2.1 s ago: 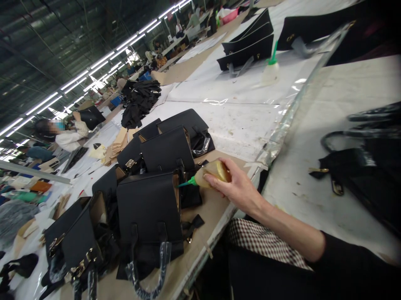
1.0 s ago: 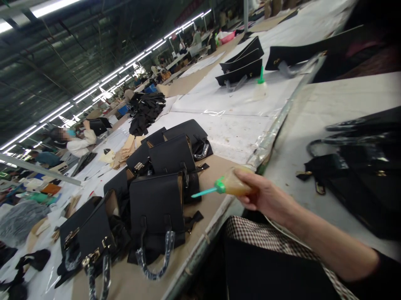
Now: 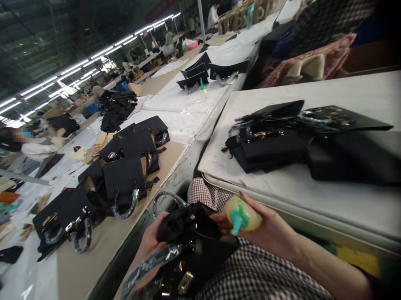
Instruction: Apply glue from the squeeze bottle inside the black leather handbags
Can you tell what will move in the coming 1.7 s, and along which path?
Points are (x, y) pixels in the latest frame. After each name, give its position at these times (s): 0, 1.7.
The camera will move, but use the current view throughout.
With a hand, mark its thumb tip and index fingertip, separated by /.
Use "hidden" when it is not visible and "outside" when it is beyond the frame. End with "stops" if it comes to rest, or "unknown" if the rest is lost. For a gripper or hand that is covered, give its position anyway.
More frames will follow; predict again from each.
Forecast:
yellowish glue squeeze bottle with green nozzle: (242, 214) (226, 209)
left hand: (173, 228)/(174, 221) (181, 218)/(177, 217)
right hand: (239, 193)/(227, 210) (221, 189)/(211, 211)

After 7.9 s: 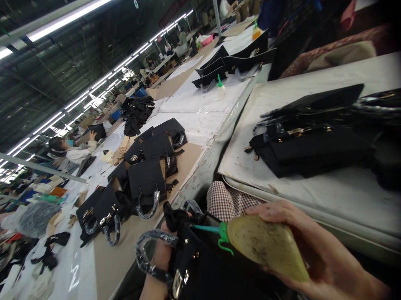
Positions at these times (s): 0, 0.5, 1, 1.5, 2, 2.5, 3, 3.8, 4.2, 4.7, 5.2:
yellowish glue squeeze bottle with green nozzle: (264, 244) (264, 245) (276, 236) (287, 222) (287, 206) (272, 197) (283, 215) (282, 206) (281, 213) (290, 224) (296, 223)
black leather handbag with plastic-wrapped handles: hidden hidden (214, 267) (216, 265) (219, 251) (222, 251) (222, 254) (223, 258) (222, 260) (224, 263) (217, 254)
right hand: (272, 265)/(266, 220) (267, 268)/(267, 217) (274, 252)/(280, 209) (285, 234)/(286, 197) (289, 212)/(281, 188) (270, 205)/(264, 183) (280, 225)/(269, 200) (281, 215)/(277, 191) (279, 225)/(274, 196) (285, 234)/(275, 207) (289, 229)/(282, 207)

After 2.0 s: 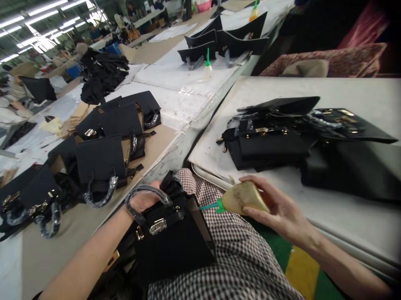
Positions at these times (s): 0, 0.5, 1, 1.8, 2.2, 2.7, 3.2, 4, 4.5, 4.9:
yellowish glue squeeze bottle with green nozzle: (242, 199) (231, 190) (236, 207) (238, 198) (235, 206) (241, 216) (245, 214) (230, 195) (236, 198) (234, 202)
black leather handbag with plastic-wrapped handles: (172, 240) (176, 238) (175, 241) (175, 245) (174, 247) (174, 251) (170, 243) (180, 232) (177, 230) (176, 233)
left hand: (171, 198)/(176, 195) (176, 195)/(175, 195) (176, 198)/(177, 196) (174, 198)/(173, 200) (174, 199)/(174, 199) (175, 202)/(177, 199) (165, 202)/(167, 194) (170, 247)/(182, 249) (167, 245)/(176, 246) (169, 251)/(176, 256)
right hand: (242, 206)/(241, 181) (228, 198)/(228, 176) (231, 215)/(228, 191) (235, 208)/(236, 184) (231, 216)/(233, 190) (234, 224)/(232, 199) (238, 220)/(237, 198) (225, 201)/(227, 183) (233, 199)/(233, 187) (228, 202)/(231, 188)

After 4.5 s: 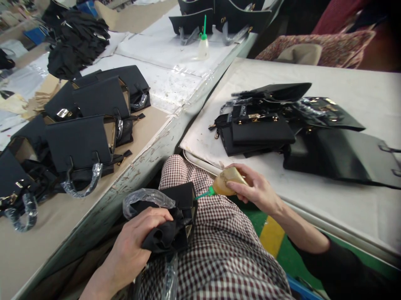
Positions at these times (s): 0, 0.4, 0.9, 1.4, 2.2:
yellowish glue squeeze bottle with green nozzle: (228, 182) (226, 186) (229, 188) (233, 204) (234, 196)
black leather handbag with plastic-wrapped handles: (169, 215) (168, 218) (172, 220) (173, 219) (176, 221)
left hand: (160, 229)/(169, 231) (161, 235)/(169, 239) (166, 242)/(173, 247) (165, 240)/(175, 242) (167, 240)/(179, 245)
right hand: (226, 183)/(226, 172) (220, 186)/(223, 172) (226, 187)/(225, 177) (232, 200)/(228, 199) (227, 194)/(227, 183)

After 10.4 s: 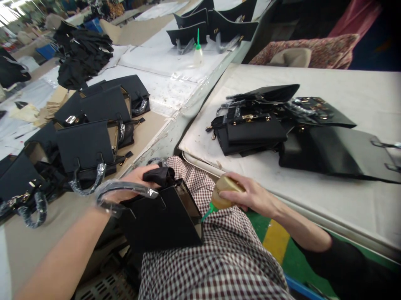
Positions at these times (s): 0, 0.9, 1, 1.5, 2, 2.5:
yellowish glue squeeze bottle with green nozzle: (226, 193) (225, 185) (226, 188) (229, 195) (232, 196) (237, 200)
black leather handbag with plastic-wrapped handles: (160, 218) (169, 212) (169, 213) (167, 220) (168, 225) (168, 226)
left hand: (161, 186)/(160, 180) (157, 218)/(164, 217) (157, 218)/(164, 216) (156, 234)/(172, 225) (163, 245)/(178, 226) (161, 245)/(179, 225)
right hand: (220, 191)/(221, 186) (217, 188)/(223, 175) (219, 189)/(223, 178) (223, 195)/(226, 184) (226, 194)/(230, 192) (233, 195)/(233, 197)

